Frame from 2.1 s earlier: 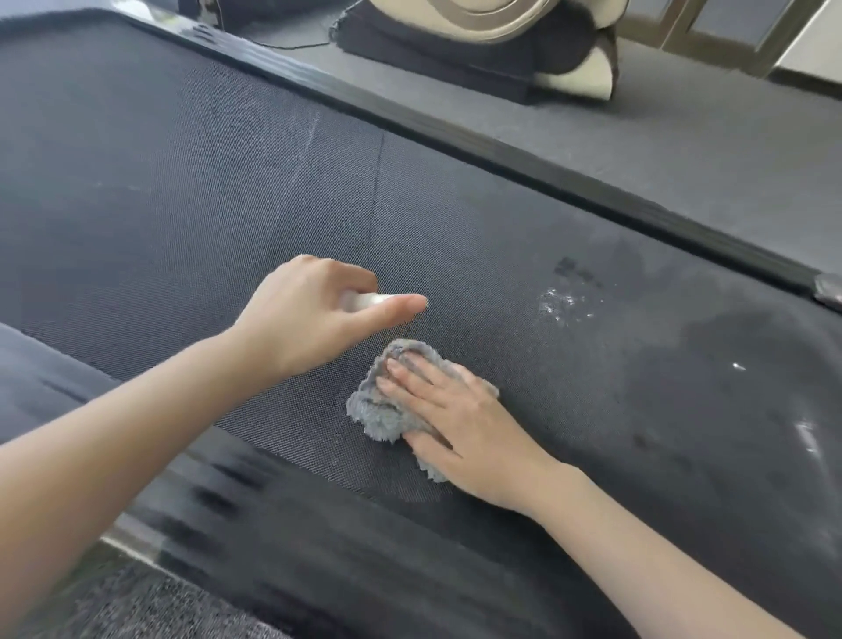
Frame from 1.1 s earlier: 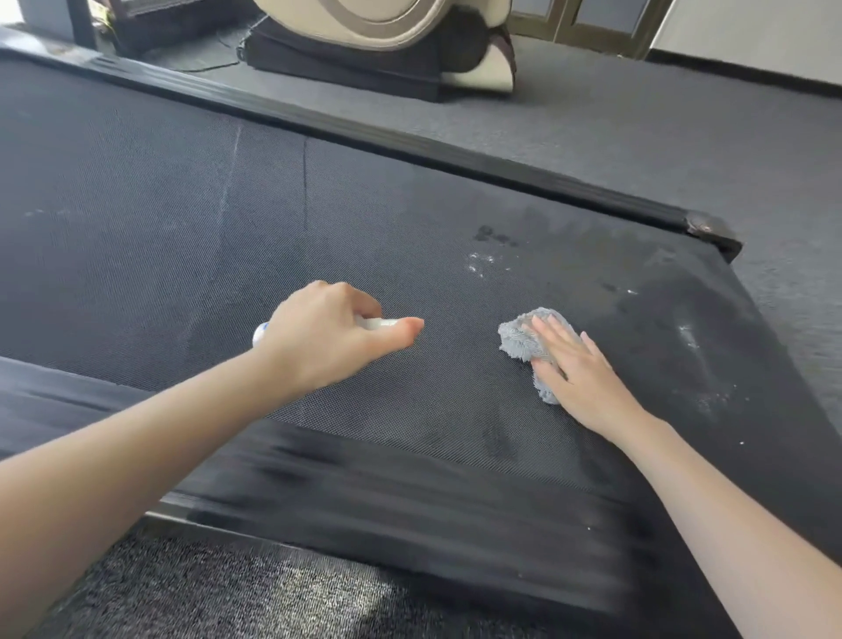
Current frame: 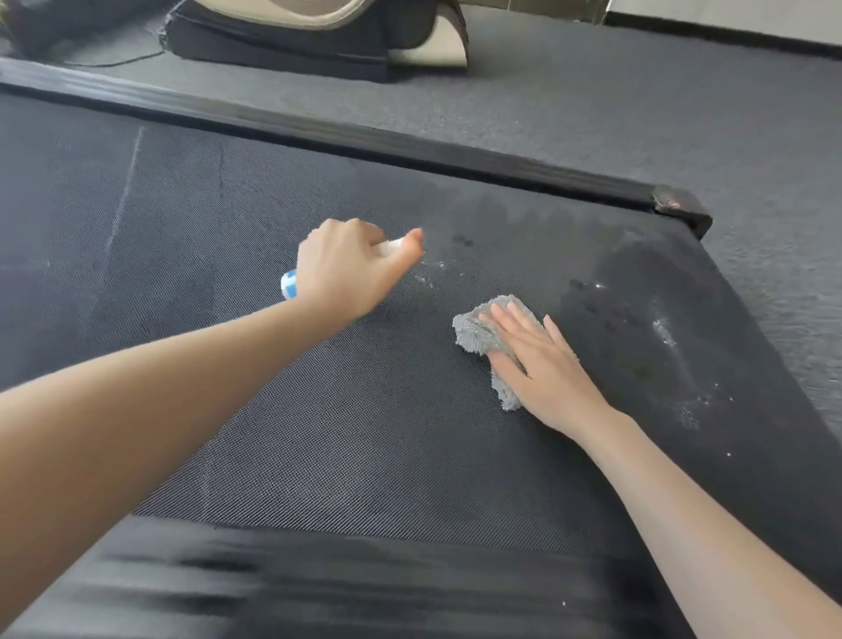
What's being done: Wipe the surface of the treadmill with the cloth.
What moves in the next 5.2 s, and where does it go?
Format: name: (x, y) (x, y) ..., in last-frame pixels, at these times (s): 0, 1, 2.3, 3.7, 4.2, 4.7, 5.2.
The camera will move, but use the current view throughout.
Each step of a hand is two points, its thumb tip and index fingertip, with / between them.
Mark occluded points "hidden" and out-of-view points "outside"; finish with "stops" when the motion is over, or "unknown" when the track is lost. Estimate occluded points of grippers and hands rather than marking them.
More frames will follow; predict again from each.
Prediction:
gray fluffy cloth: (496, 339) (495, 329) (441, 189) (320, 457) (354, 458) (365, 457) (388, 418)
small white and blue spray bottle: (355, 261) (341, 259) (351, 232) (265, 291) (293, 285) (336, 322) (332, 351)
left hand: (423, 233)/(366, 275) (420, 236)/(357, 272) (396, 219)/(325, 256) (321, 280)/(244, 319) (346, 274)/(278, 311) (404, 301)/(309, 348) (412, 303)/(288, 398)
right hand: (492, 348)/(483, 306) (489, 337)/(480, 299) (441, 192)/(440, 172) (336, 484)/(288, 439) (377, 490)/(329, 439) (377, 481)/(336, 428) (405, 442)/(349, 400)

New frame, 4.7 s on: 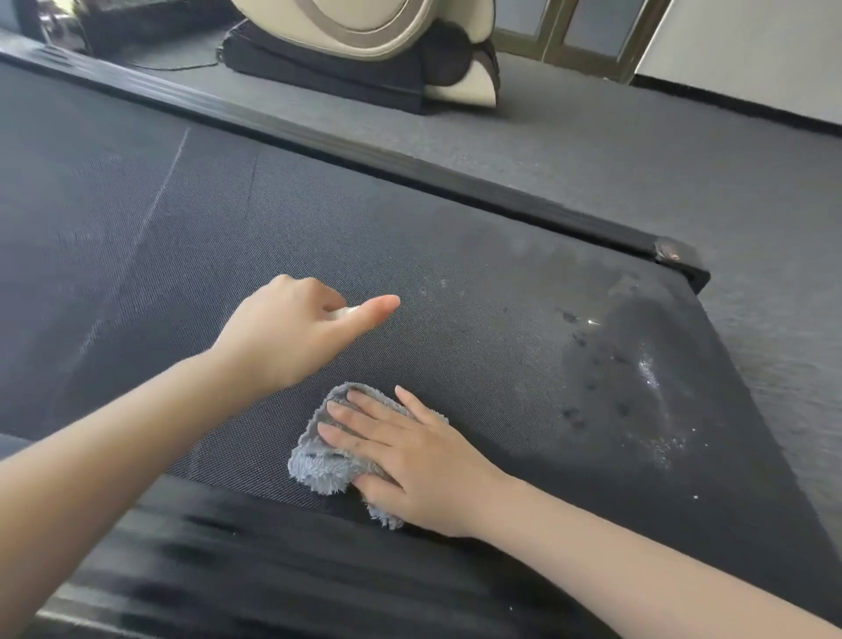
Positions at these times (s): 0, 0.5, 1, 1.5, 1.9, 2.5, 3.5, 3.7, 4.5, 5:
gray fluffy cloth: (346, 445) (372, 412) (396, 331) (424, 244) (455, 217) (434, 301) (446, 331) (451, 299) (495, 226) (419, 328)
small white and blue spray bottle: (337, 315) (328, 334) (368, 344) (378, 309) (389, 302) (405, 305) hidden hidden (420, 290) hidden
left hand: (399, 301)/(309, 337) (404, 300)/(284, 373) (426, 324)/(331, 368) (428, 295)/(344, 331) (443, 288)/(357, 330) (466, 286)/(372, 340) (448, 297)/(372, 364) (454, 294)/(389, 355) (470, 272)/(391, 317) (479, 260)/(405, 313)
right hand: (354, 469)/(323, 415) (384, 435)/(338, 391) (397, 350)/(371, 311) (429, 250)/(420, 224) (459, 223)/(457, 203) (435, 313)/(416, 278) (456, 344)/(431, 309) (458, 308)/(440, 275) (497, 229)/(500, 211) (428, 335)/(396, 303)

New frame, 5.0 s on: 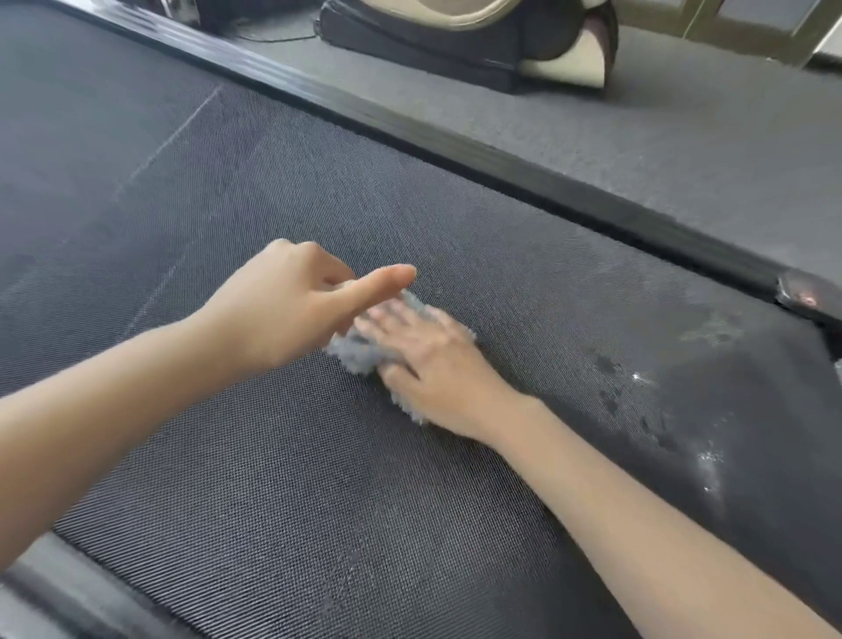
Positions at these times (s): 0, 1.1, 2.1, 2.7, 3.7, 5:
gray fluffy cloth: (375, 345) (520, 271) (337, 416) (438, 272) (437, 267) (501, 226)
left hand: (419, 270)/(317, 329) (405, 239)/(340, 300) (391, 266)/(309, 338) (337, 260)/(253, 347) (325, 269)/(239, 353) (388, 256)/(302, 323)
right hand: (382, 357)/(354, 308) (521, 277)/(529, 249) (349, 444)/(317, 387) (437, 283)/(436, 248) (430, 280)/(440, 243) (504, 233)/(507, 205)

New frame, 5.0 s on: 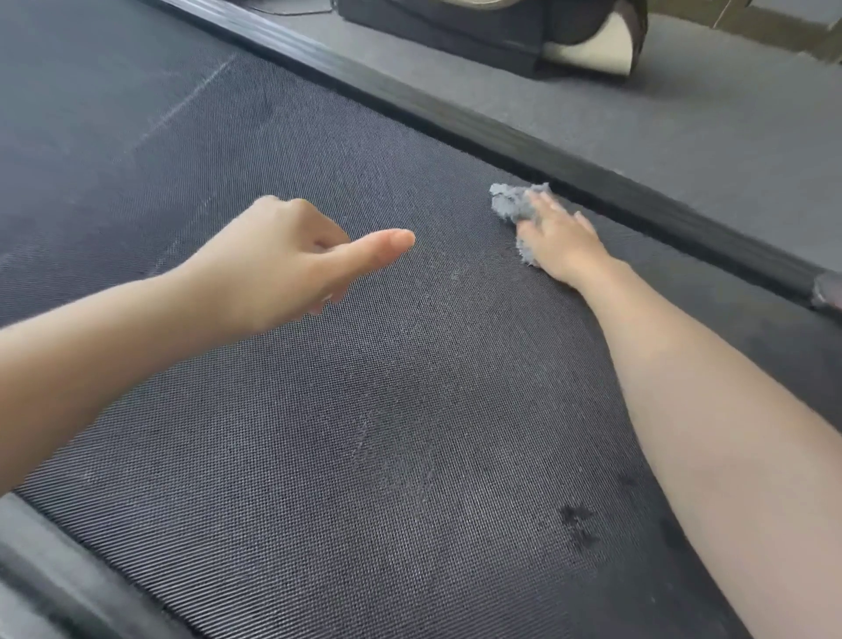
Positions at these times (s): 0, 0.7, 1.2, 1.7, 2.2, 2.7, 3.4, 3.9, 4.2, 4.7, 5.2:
gray fluffy cloth: (522, 212) (492, 279) (332, 560) (412, 604) (433, 609) (628, 543) (694, 507) (685, 502) (680, 466) (702, 430) (694, 423)
small white and blue spray bottle: hidden hidden hidden hidden (363, 406) (467, 545) outside (547, 403) (564, 377) hidden hidden
left hand: (412, 232)/(314, 303) (462, 252)/(355, 328) (425, 272)/(308, 363) (371, 358)/(265, 382) (454, 442)/(337, 442) (587, 612)/(402, 543) outside (683, 375)/(560, 416) (688, 353)/(583, 389) (691, 253)/(605, 293) (712, 221)/(629, 263)
right hand: (525, 220)/(529, 191) (498, 294)/(495, 252) (346, 632)/(310, 526) outside/(388, 556) outside/(417, 557) (639, 580)/(607, 496) (699, 533)/(672, 459) (694, 528)/(669, 455) (691, 494)/(668, 424) (718, 456)/(683, 388) (711, 453)/(680, 388)

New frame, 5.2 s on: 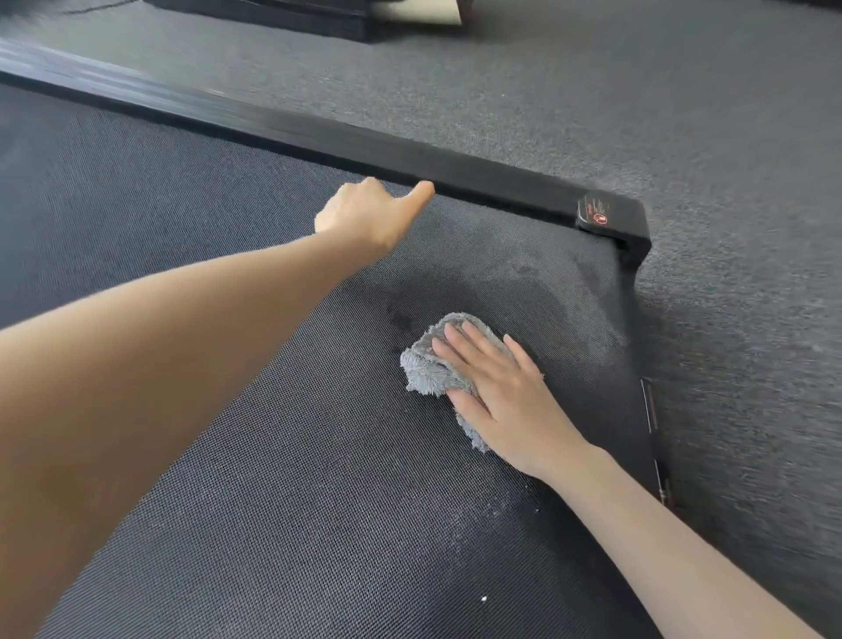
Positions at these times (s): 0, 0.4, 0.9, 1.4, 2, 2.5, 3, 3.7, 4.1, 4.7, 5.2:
gray fluffy cloth: (445, 362) (446, 364) (430, 331) (226, 487) (254, 457) (365, 240) (431, 209) (304, 567) outside (438, 323) (498, 244)
small white and blue spray bottle: hidden hidden (178, 567) (78, 523) (156, 452) (234, 414) (238, 399) (204, 508) (249, 506) (308, 453) (378, 411)
left hand: (428, 180)/(389, 231) (387, 271)/(326, 314) (256, 567)/(139, 576) (148, 506)/(65, 541) (221, 431)/(148, 479) (301, 391)/(205, 434) (304, 371)/(207, 424) (288, 495)/(183, 527) (333, 493)/(232, 532) (388, 438)/(287, 488) (453, 400)/(345, 431)
right hand: (454, 385)/(436, 334) (454, 386)/(435, 335) (431, 344)/(429, 301) (247, 511)/(198, 466) (269, 472)/(227, 421) (370, 249)/(363, 216) (431, 221)/(434, 196) (334, 615)/(286, 543) outside/(336, 623) (449, 338)/(432, 295) (503, 255)/(502, 225)

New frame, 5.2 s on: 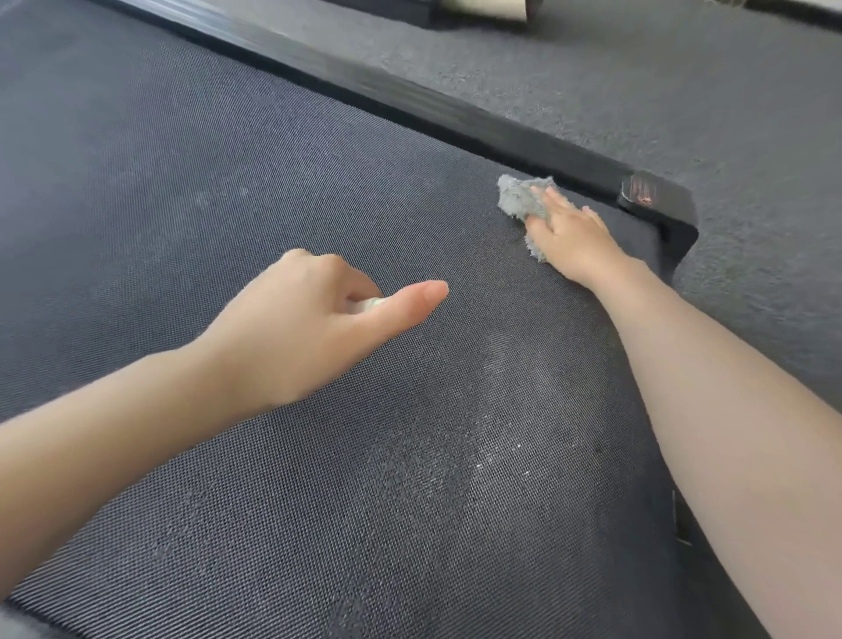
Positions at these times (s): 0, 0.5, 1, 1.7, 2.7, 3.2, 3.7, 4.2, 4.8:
gray fluffy cloth: (529, 206) (550, 219) (515, 308) (518, 320) (566, 365) (596, 404) (597, 405) (585, 405) (582, 385)
small white and blue spray bottle: (363, 306) (318, 303) (370, 492) outside (351, 355) (363, 374) (363, 398) (502, 268) (539, 223)
left hand: (446, 293)/(327, 334) (397, 283)/(289, 337) (479, 554)/(322, 510) outside (467, 343)/(353, 363) (493, 359)/(380, 387) (510, 403)/(386, 415) (624, 262)/(528, 288) (634, 208)/(561, 237)
right hand: (532, 216)/(536, 188) (549, 231)/(561, 201) (512, 331)/(516, 278) (524, 343)/(528, 290) (568, 384)/(571, 327) (590, 425)/(605, 367) (591, 426)/(602, 368) (580, 429)/(590, 367) (585, 411)/(587, 353)

